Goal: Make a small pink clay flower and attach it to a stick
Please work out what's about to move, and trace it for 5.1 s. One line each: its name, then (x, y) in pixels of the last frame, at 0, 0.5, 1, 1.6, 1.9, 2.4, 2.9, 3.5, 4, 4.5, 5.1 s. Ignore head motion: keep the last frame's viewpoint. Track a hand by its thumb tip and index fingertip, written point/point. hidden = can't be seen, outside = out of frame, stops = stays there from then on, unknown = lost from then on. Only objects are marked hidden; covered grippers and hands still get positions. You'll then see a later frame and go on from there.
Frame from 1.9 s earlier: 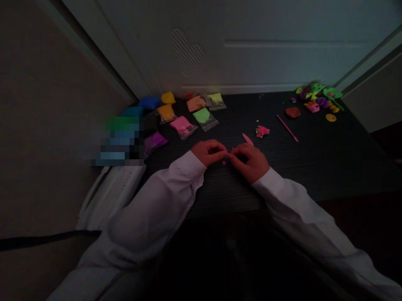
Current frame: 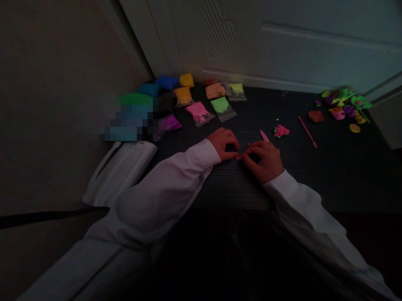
left hand: (239, 155)/(239, 150) (239, 160)/(240, 155) (240, 160)/(238, 156) (241, 160)/(238, 156) (241, 160)/(238, 156) (241, 159)/(238, 156) (238, 158)/(241, 157) (237, 155)/(240, 154) (239, 158)/(240, 156) (240, 152)/(240, 149) (228, 133)/(228, 130)
right hand: (243, 157)/(244, 157) (249, 152)/(250, 152) (246, 155)/(247, 155) (244, 156)/(245, 156) (244, 156)/(245, 155) (244, 156)/(246, 156) (244, 157)/(246, 157) (254, 156)/(251, 153) (246, 159)/(246, 156) (258, 150)/(257, 148) (252, 144)/(253, 144)

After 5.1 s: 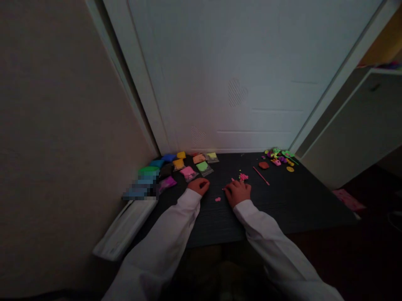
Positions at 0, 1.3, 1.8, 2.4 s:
left hand: (210, 185)/(209, 182) (203, 186)/(202, 186) stops

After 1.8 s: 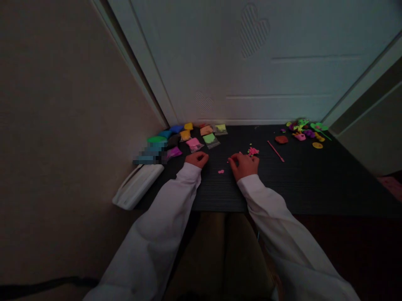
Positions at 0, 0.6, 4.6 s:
left hand: (207, 157)/(206, 156) (206, 157)/(206, 157) (122, 273)/(127, 268)
right hand: (231, 159)/(232, 159) (231, 160)/(231, 159) (257, 194)/(261, 199)

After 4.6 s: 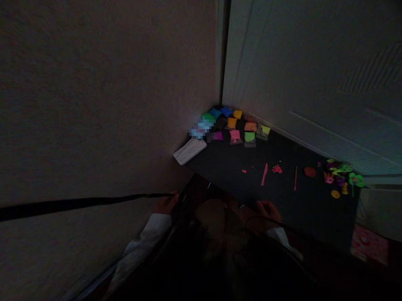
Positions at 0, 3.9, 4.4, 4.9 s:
left hand: (176, 197)/(177, 194) (192, 186)/(192, 185) unknown
right hand: (258, 204)/(258, 205) (282, 205)/(283, 202) (291, 210)/(290, 206) (293, 210)/(286, 209)

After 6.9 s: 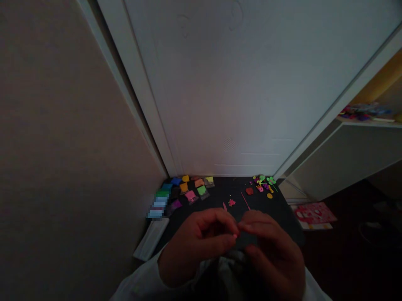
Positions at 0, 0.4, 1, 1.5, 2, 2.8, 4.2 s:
tiny pink clay ball: (235, 237) (232, 227) (228, 243) (226, 252) (234, 251) (241, 259) (239, 255)
left hand: (235, 239)/(236, 236) (234, 233)/(231, 226) (227, 240)/(231, 246) (224, 250)/(229, 256) (224, 261)/(239, 249) (230, 273)/(244, 256) (231, 260)/(238, 256)
right hand: (249, 251)/(246, 230) (244, 236)/(242, 221) (234, 256)/(234, 238) (227, 262)/(227, 244) (235, 257)/(240, 232) (242, 266)/(245, 240) (240, 262)/(241, 238)

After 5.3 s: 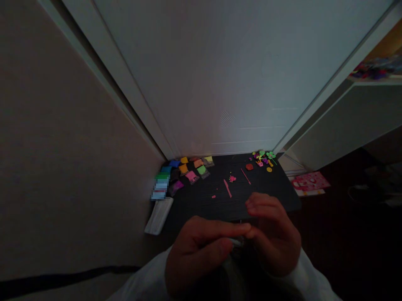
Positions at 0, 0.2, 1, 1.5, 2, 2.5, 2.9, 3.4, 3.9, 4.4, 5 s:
tiny pink clay ball: hidden hidden hidden (232, 201) (221, 203) (224, 210) (225, 217) stops
left hand: (233, 242)/(250, 229) (230, 239)/(245, 226) (229, 230)/(239, 215) (217, 212)/(232, 202) (218, 208)/(221, 205) (222, 215)/(222, 211) (222, 222)/(223, 214) (226, 219)/(227, 211) (225, 218)/(227, 209) (224, 215)/(225, 208) (221, 216)/(222, 217)
right hand: (246, 232)/(251, 214) (242, 227)/(248, 217) (240, 215)/(246, 215) (235, 206)/(237, 200) (240, 211)/(237, 201) (234, 219)/(234, 202) (231, 223)/(231, 214) (233, 220)/(230, 214) stops

